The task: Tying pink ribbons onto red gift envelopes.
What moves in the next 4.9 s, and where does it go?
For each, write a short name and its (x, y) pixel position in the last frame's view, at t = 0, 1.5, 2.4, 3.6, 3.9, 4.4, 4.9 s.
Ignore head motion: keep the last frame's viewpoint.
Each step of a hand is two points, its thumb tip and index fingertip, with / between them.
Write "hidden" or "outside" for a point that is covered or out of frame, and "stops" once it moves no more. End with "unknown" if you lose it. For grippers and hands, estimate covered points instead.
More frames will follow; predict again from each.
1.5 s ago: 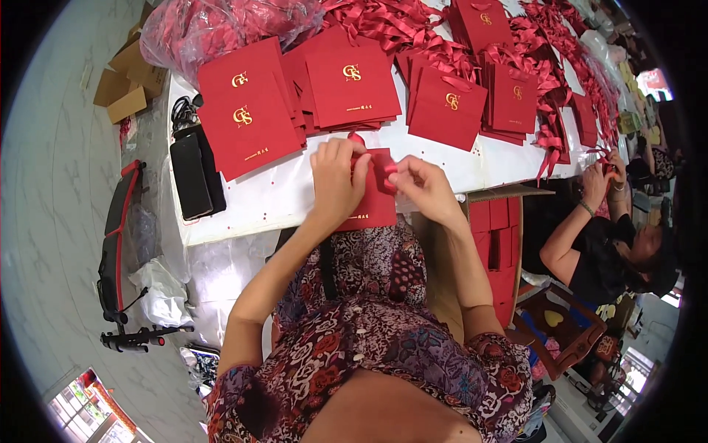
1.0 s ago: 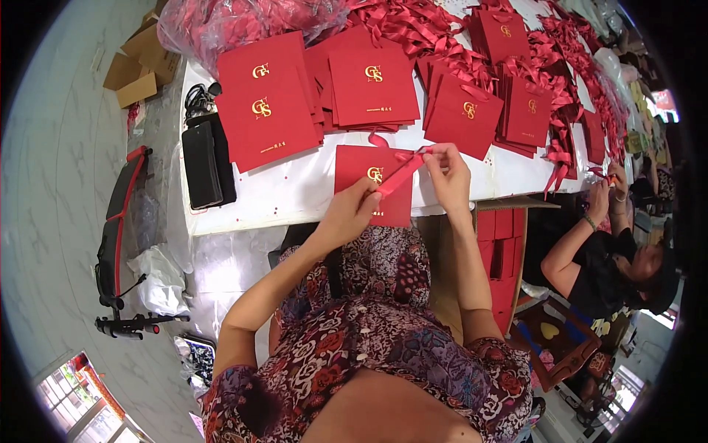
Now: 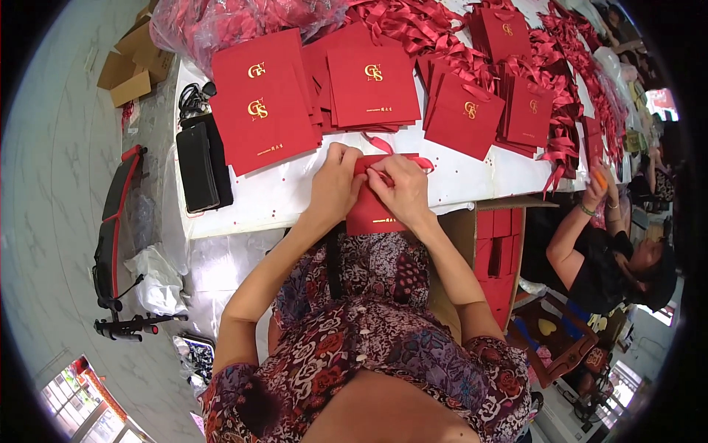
red gift bag with gold logo: (378, 199) (381, 210) (373, 220) (392, 182) (391, 189) (364, 174) (362, 176)
pink satin ribbon: (418, 163) (413, 219) (394, 190) (439, 168) (452, 150) (403, 138) (403, 138)
bunch of pink ribbons: (404, 23) (404, 23) (404, 23) (404, 23) (404, 23) (404, 23) (389, 8)
left hand: (363, 176)/(359, 155) (379, 182)/(376, 175) (371, 177)/(362, 174) (383, 202)/(383, 154) (381, 205)/(405, 170) (387, 217)/(401, 185) (392, 216)/(400, 181)
right hand: (372, 173)/(380, 171) (390, 171)/(390, 170) (395, 151)/(402, 151) (437, 137)/(431, 137) (449, 111)/(440, 109) (409, 50)/(418, 30) (390, 41)/(385, 17)

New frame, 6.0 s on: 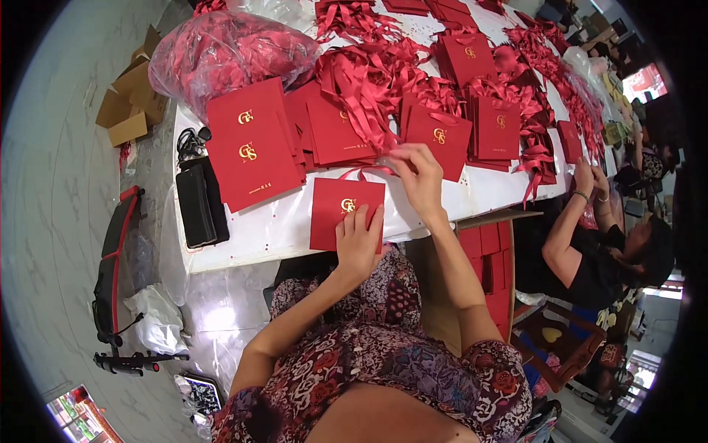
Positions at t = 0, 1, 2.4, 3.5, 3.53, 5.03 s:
red gift bag with gold logo: (346, 214) (346, 215) (361, 232) (362, 233) (363, 233) (354, 217)
pink satin ribbon: (387, 150) (415, 208) (383, 200) (397, 237) (398, 237) (386, 203)
left hand: (387, 246)/(380, 209) (372, 209)/(371, 203) (362, 204)/(363, 191) (368, 213)/(373, 206) (369, 213)/(374, 207) (365, 224)/(366, 224)
right hand: (394, 161)/(394, 151) (505, 228)/(496, 226) (377, 203)/(379, 199) (382, 203)/(382, 202) (382, 205)/(381, 204) (402, 181)/(405, 181)

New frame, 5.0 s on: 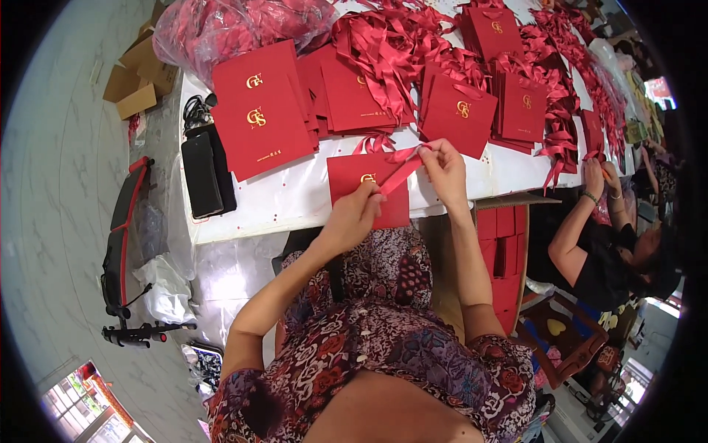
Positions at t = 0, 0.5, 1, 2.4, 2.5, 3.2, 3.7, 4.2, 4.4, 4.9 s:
red gift bag with gold logo: (366, 188) (365, 202) (362, 201) (374, 216) (374, 217) (376, 219) (379, 216) (388, 201) (393, 214) (404, 170)
pink satin ribbon: (374, 143) (374, 143) (374, 143) (374, 143) (374, 143) (374, 143) (382, 151) (405, 154) (404, 164) hidden
pink satin ribbon: (400, 175) (401, 162) (405, 161) (399, 207) (397, 207) (385, 205) (386, 205) (404, 189) (413, 164) (414, 136)
left hand: (377, 196)/(378, 196) (351, 178)/(353, 185) (346, 178)/(338, 158) (369, 187)/(366, 179) (369, 189)/(367, 181) (369, 169)/(356, 164) (374, 165)/(367, 164) (382, 186)/(371, 158) (388, 208)/(379, 174) (399, 159)/(385, 132)
right hand: (418, 153)/(422, 154) (358, 182)/(356, 170) (359, 173)/(365, 169) (376, 172)/(377, 171) (375, 174)/(376, 175) (396, 149)/(402, 152) (382, 158)/(384, 158) (417, 138)/(412, 143) (433, 123)/(428, 126) (428, 173)/(455, 141)

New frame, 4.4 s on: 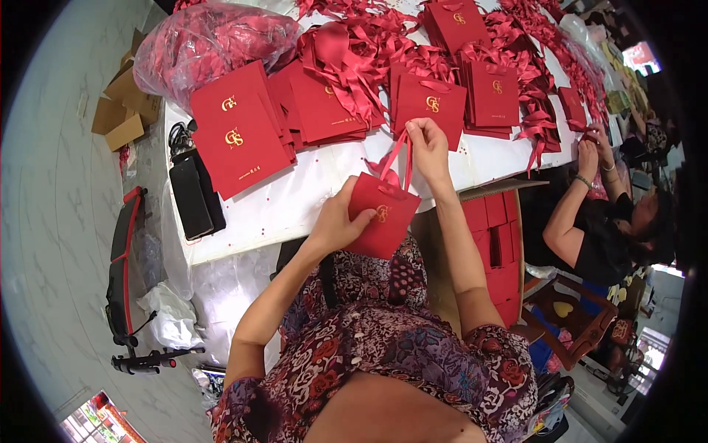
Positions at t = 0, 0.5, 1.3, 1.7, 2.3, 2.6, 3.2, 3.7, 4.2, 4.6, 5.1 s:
red gift bag with gold logo: (379, 217) (385, 173) (435, 117) stops
red gift bag with gold logo: (325, 109) (325, 109) (325, 110) (353, 183) (366, 190) (365, 207) (363, 213) (364, 214) (364, 215) (366, 222) (361, 215)
pink satin ribbon: (395, 166) (389, 138) (444, 90) stops
pink satin ribbon: hidden hidden hidden (392, 128) (449, 188) (395, 143) (390, 148) (390, 156) (387, 157) (385, 162) (389, 186)
left hand: (373, 212)/(362, 179) (376, 163)/(360, 137) (333, 151)/(345, 130) (346, 228)/(361, 211) (362, 183)/(352, 151) (362, 188)/(353, 163) (371, 186)/(355, 168) (360, 173)/(355, 168) (362, 179)/(360, 173) (360, 186)/(359, 177) (375, 189)/(371, 186)
right hand: (409, 124)/(406, 127) (408, 173)/(432, 139) (392, 146)/(397, 137) (409, 151)/(413, 150) (468, 216)/(465, 204) (382, 172)/(379, 163) (385, 171)/(391, 170) (375, 181)/(376, 174) (376, 176)/(379, 173) (370, 187)/(377, 178) (383, 166)/(379, 160)

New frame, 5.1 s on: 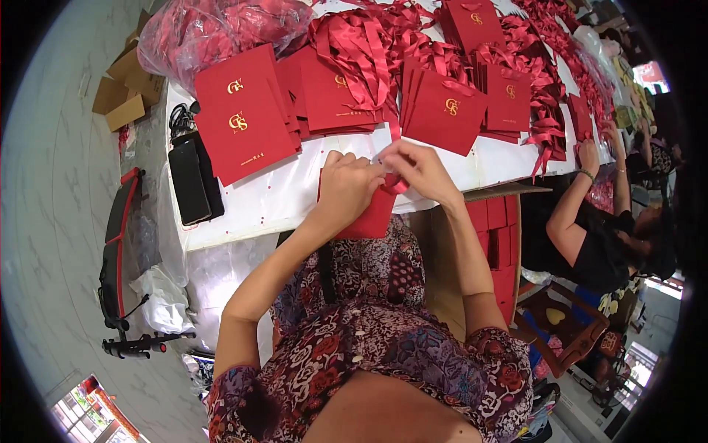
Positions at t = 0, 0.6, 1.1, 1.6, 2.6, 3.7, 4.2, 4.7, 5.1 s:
red gift bag with gold logo: (365, 208) (355, 205) (348, 203) (347, 188) (359, 187) (364, 198) (370, 197) (370, 205) (367, 209)
pink satin ribbon: (396, 181) (390, 189) (380, 203) (391, 164) (393, 149) (398, 156) (396, 155) (365, 168) (389, 202)
left hand: (381, 182)/(378, 179) (375, 188)/(383, 184) (367, 166)/(362, 163) (393, 190)/(385, 176) (342, 179)/(329, 160) (345, 167)/(348, 161) (340, 164)/(343, 158) (352, 172)/(344, 165) (359, 183)/(358, 176)
right hand: (391, 159)/(388, 153) (382, 182)/(379, 181) (398, 179)/(396, 168) (385, 166)/(385, 172) (367, 172)/(369, 165) (355, 170)/(362, 168) (351, 167)/(360, 165) (361, 170)/(367, 159) (362, 170)/(360, 173)

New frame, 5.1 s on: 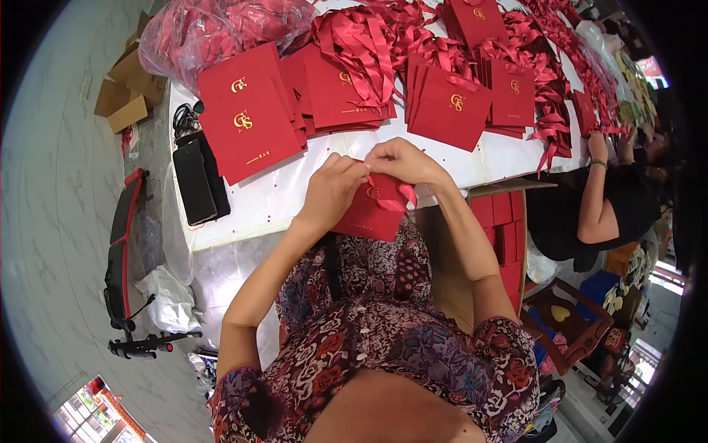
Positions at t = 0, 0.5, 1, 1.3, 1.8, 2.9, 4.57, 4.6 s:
red gift bag with gold logo: (373, 206) (370, 203) (364, 204) (369, 207) (379, 177) (355, 192) (362, 201) (362, 202)
pink satin ribbon: (395, 199) (385, 190) (382, 185) (383, 195) (407, 177) (355, 141) stops
pink satin ribbon: hidden hidden hidden hidden hidden (386, 72) (395, 185) (396, 185)
left hand: (365, 180)/(364, 173) (356, 175)/(347, 169) (355, 149)/(342, 146) (368, 151)/(361, 150) (359, 172)/(345, 145) (375, 211)/(372, 175) (370, 180)/(376, 173) (371, 180)/(377, 173)
right hand: (367, 167)/(365, 170) (389, 135)/(389, 141) (395, 143)/(406, 145) (378, 145)/(377, 145) (419, 130)/(413, 130) (365, 106)/(368, 99) (386, 168)/(387, 171) (385, 171)/(386, 173)

